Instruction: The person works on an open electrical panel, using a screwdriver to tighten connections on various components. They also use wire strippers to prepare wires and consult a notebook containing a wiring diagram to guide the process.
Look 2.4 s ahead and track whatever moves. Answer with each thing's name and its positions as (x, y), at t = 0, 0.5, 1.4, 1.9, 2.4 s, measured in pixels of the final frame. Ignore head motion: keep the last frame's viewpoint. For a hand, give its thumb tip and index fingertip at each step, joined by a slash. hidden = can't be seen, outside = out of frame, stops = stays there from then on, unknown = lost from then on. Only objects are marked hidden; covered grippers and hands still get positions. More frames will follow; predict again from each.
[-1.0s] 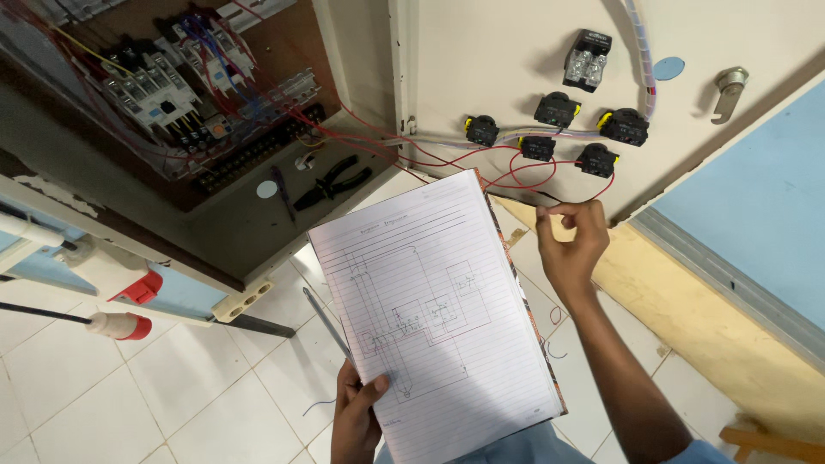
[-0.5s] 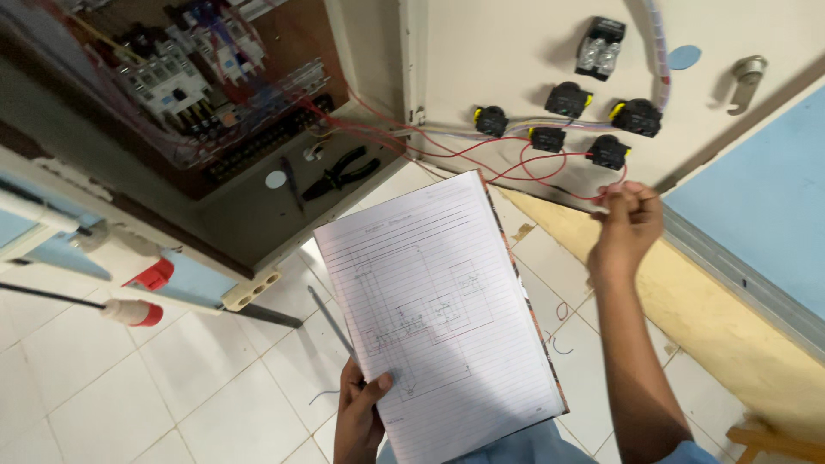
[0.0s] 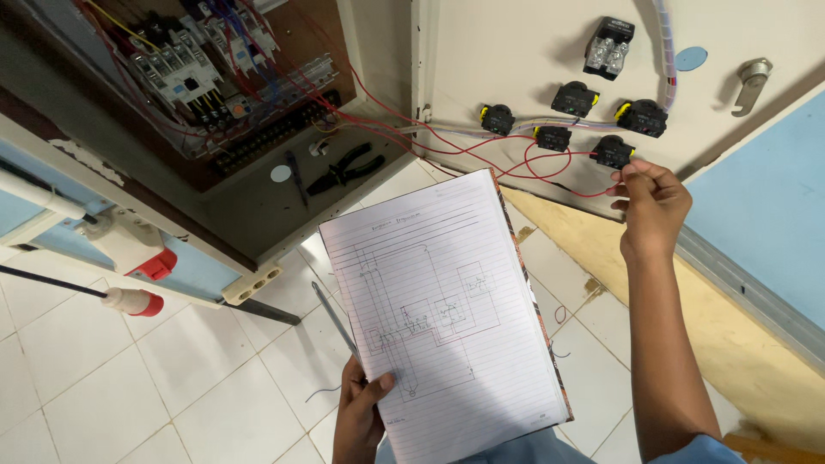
notebook with wiring diagram: (445, 318) (449, 319) (432, 325) (424, 309) (426, 246)
thin grey pen: (335, 318) (339, 319) (323, 334) (322, 334) (316, 295)
left hand: (391, 378)/(388, 354) (395, 379)/(391, 353) (383, 390)/(381, 358) (384, 379)/(374, 350) (399, 322)/(389, 308)
right hand: (629, 171)/(629, 166) (629, 172)/(629, 167) (548, 182)/(558, 175) (486, 181)/(501, 168) (476, 212)/(458, 188)

